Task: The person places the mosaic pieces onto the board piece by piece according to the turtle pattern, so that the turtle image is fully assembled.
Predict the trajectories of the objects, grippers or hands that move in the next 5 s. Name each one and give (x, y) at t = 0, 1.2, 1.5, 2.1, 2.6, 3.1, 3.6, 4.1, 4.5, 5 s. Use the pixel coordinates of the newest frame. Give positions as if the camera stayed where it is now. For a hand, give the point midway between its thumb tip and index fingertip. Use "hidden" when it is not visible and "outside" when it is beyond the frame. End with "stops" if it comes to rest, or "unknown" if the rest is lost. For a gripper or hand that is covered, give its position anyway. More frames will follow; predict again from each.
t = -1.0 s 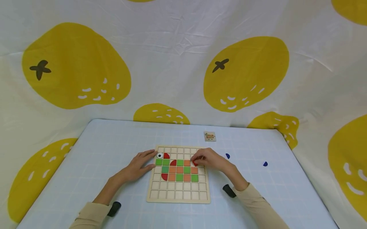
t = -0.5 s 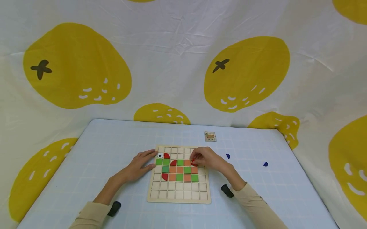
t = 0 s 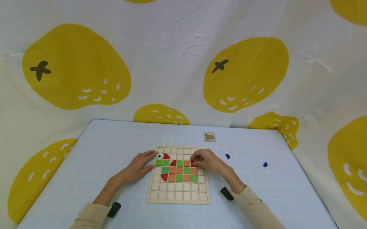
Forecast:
blue semicircle mosaic piece: (228, 156) (228, 156) (228, 156) (228, 156) (228, 155) (227, 157) (221, 159) (212, 162) (206, 165) (200, 170)
right hand: (191, 164) (198, 167) (206, 164) (225, 158) (228, 158) (227, 159) (221, 161) (212, 165) (205, 169) (200, 172)

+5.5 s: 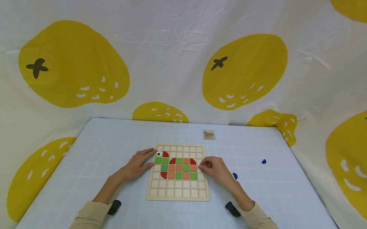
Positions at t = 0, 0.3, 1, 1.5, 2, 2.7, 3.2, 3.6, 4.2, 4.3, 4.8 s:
blue semicircle mosaic piece: (235, 176) (235, 176) (235, 175) (234, 174) (234, 174) (227, 174) (213, 171) (199, 171) (188, 177) (186, 178) (185, 186)
right hand: (199, 169) (202, 168) (225, 169) (235, 175) (235, 177) (226, 176) (212, 173) (199, 174) (186, 180) (185, 181) (184, 187)

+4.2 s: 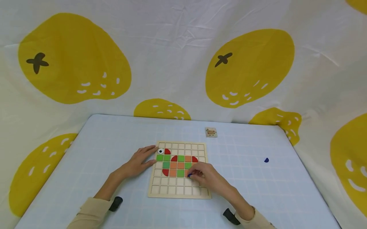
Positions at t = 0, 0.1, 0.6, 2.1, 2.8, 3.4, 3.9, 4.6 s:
blue semicircle mosaic piece: (190, 175) (188, 176) (187, 184) stops
right hand: (188, 178) (187, 180) (186, 185) (205, 173) (228, 163) (250, 157) (263, 156) (267, 161)

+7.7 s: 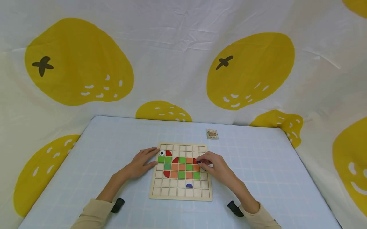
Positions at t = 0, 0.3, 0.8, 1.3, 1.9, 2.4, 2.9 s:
blue semicircle mosaic piece: (199, 162) (191, 165) (179, 173) (173, 181) (172, 186) stops
right hand: (197, 165) (188, 168) (178, 176) (171, 184) (170, 187) (171, 185) (179, 178)

